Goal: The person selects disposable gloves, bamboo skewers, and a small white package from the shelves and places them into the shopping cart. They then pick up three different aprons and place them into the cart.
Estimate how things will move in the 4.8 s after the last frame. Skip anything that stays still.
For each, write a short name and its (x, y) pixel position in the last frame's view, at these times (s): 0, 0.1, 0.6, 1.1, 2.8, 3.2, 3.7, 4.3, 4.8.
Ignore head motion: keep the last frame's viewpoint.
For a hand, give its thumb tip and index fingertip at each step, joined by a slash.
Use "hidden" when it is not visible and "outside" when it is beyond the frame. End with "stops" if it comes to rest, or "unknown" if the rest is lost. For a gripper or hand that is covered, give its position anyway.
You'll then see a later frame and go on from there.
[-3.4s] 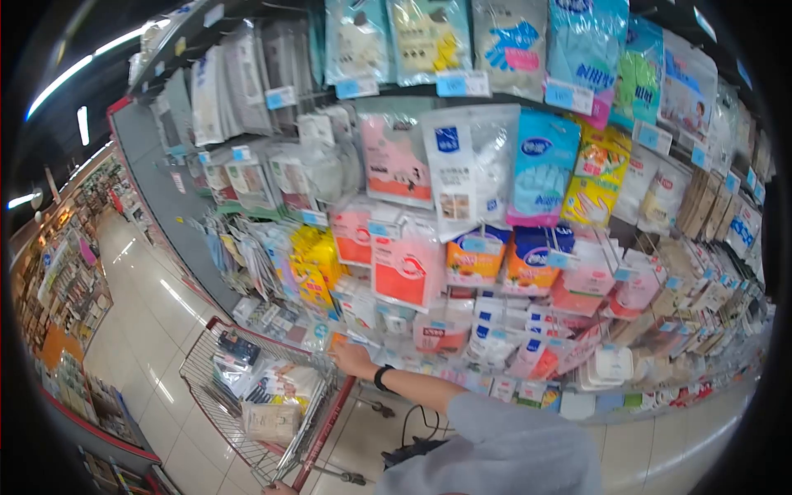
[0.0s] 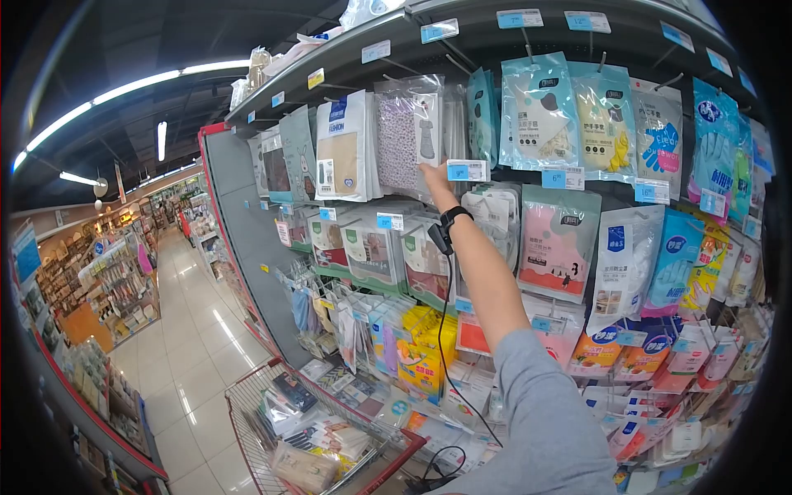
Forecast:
red wire shopping cart: hidden hidden hidden (318, 436) (295, 441) (293, 427) (287, 413) (281, 396) (271, 389)
packaged purple floral apron: hidden hidden hidden (352, 151) (253, 405) stops
beige apron in white FASHION package: (342, 147) (342, 147) (342, 147) (342, 147) (342, 147) (342, 150) (332, 148) (319, 146) (319, 147)

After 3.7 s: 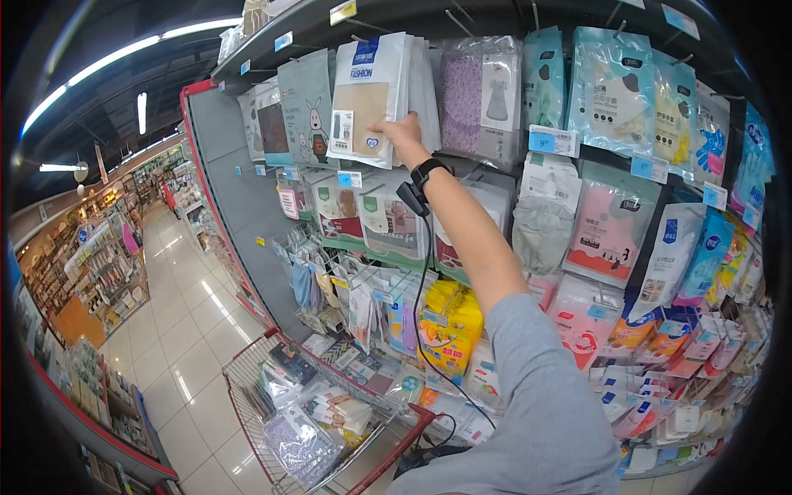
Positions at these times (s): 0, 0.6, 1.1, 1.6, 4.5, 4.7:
red wire shopping cart: (312, 418) (301, 399) (287, 392) (285, 387) (287, 390) (290, 393)
beige apron in white FASHION package: (359, 99) (342, 95) (337, 96) (322, 90) (240, 70) (187, 189)

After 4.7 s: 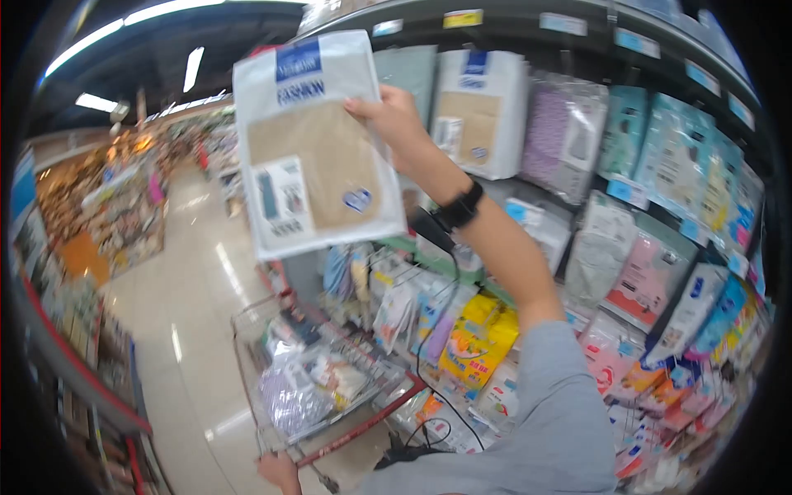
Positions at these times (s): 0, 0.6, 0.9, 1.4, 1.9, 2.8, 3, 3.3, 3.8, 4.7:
red wire shopping cart: (317, 379) (287, 379) (286, 377) (319, 376) (319, 376) (319, 378) (319, 378) (319, 376) (316, 375) (279, 377)
beige apron in white FASHION package: (317, 146) (309, 360) (289, 398) (289, 398) (289, 398) (289, 398) (289, 398) (289, 398) (289, 398) hidden
beige apron in white FASHION package: (476, 114) (476, 114) (476, 114) (476, 114) (476, 114) (468, 111) (466, 111) (452, 99) (371, 110) (286, 398)
right hand: (346, 104)/(344, 98) (312, 339)/(313, 338) (306, 371)/(312, 367) (445, 151)/(448, 152) (502, 115)/(519, 113) (496, 116)/(504, 119) (489, 105)/(490, 104) (481, 80)/(480, 76) (386, 85)/(384, 80) (301, 370)/(310, 369)

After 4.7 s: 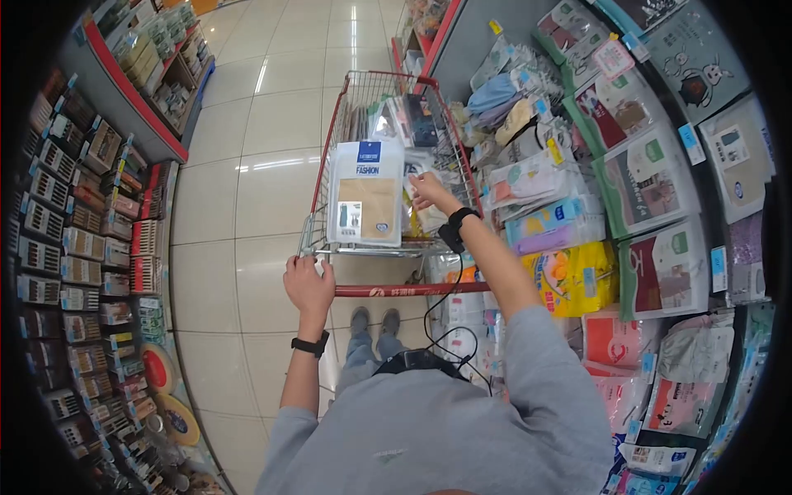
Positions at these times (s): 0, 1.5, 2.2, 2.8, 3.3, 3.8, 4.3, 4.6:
red wire shopping cart: (386, 176) (433, 198) (434, 196) (414, 185) (398, 175) (434, 197) stops
beige apron in white FASHION package: (740, 158) (756, 150) hidden (477, 144) (359, 192) stops
left hand: (323, 263)/(314, 262) (331, 264)/(318, 266) (331, 263)/(320, 266) (323, 262)/(314, 261) (323, 262)/(315, 262) (324, 264)/(316, 264) (317, 284)/(308, 287) (313, 295)/(305, 298)

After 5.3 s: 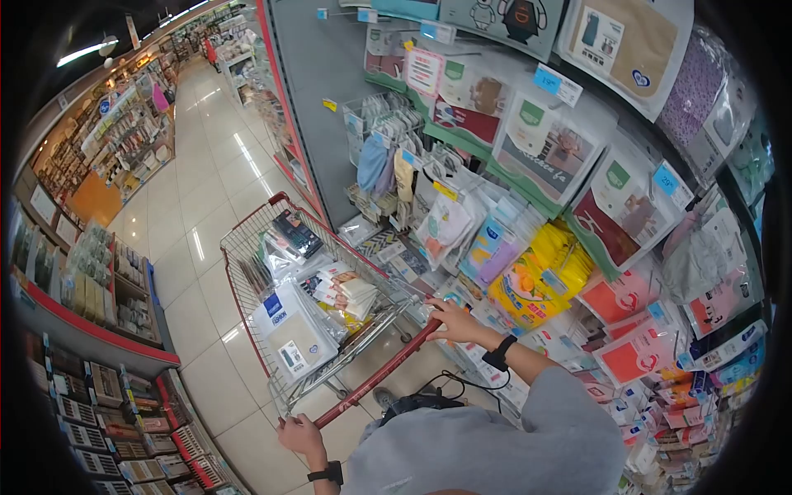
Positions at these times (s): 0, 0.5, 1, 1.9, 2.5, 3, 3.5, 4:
red wire shopping cart: (317, 303) (283, 286) (261, 254) (234, 226) (226, 223) (224, 220) (225, 222) (225, 234)
apron in green, maroon and white package: (468, 105) (468, 105) (468, 105) (481, 105) (483, 106) (475, 109) (451, 133) (397, 231)
left hand: (297, 418)/(297, 424) (267, 384)/(265, 388) (314, 305)/(305, 309) (282, 270)/(272, 274) (274, 257)/(263, 261) (273, 253)/(262, 257) (274, 257)/(262, 261) (275, 265)/(266, 272)
right hand: (429, 341)/(433, 325) (384, 305)/(388, 291) (366, 269)/(359, 250) (485, 117)/(520, 118) (486, 111)/(514, 122) (464, 110)/(477, 113) (435, 114)/(448, 110) (355, 183)/(354, 186)

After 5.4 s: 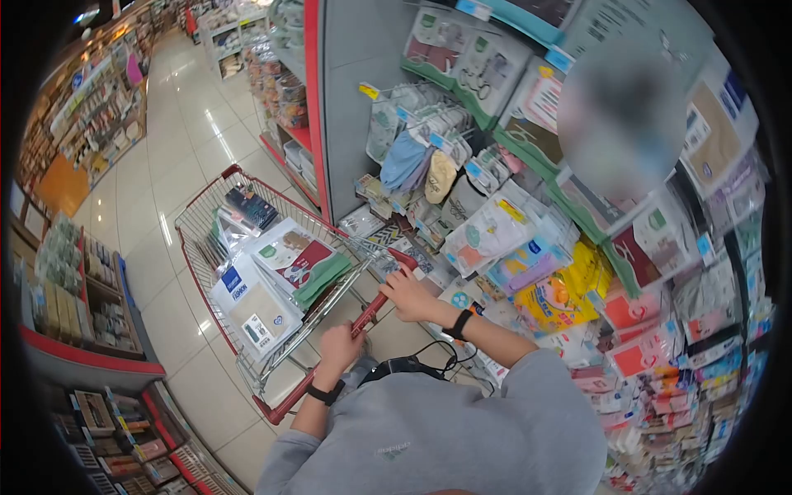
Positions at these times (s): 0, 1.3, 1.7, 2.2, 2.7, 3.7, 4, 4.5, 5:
red wire shopping cart: (278, 278) (270, 358) (273, 368) (289, 378) (327, 402) (410, 468) (434, 490) outside outside
left hand: (365, 334)/(350, 338) (277, 445)/(258, 445) (251, 450)/(244, 446) (260, 457)/(252, 455) (294, 481)/(287, 479) outside outside outside outside
right hand: (393, 306)/(384, 289) (386, 379)/(388, 370) (377, 397)/(381, 390) (383, 408)/(384, 400) (412, 425)/(413, 418) (484, 455)/(486, 449) (502, 469)/(505, 462) (531, 489)/(533, 484) (549, 494)/(550, 489)

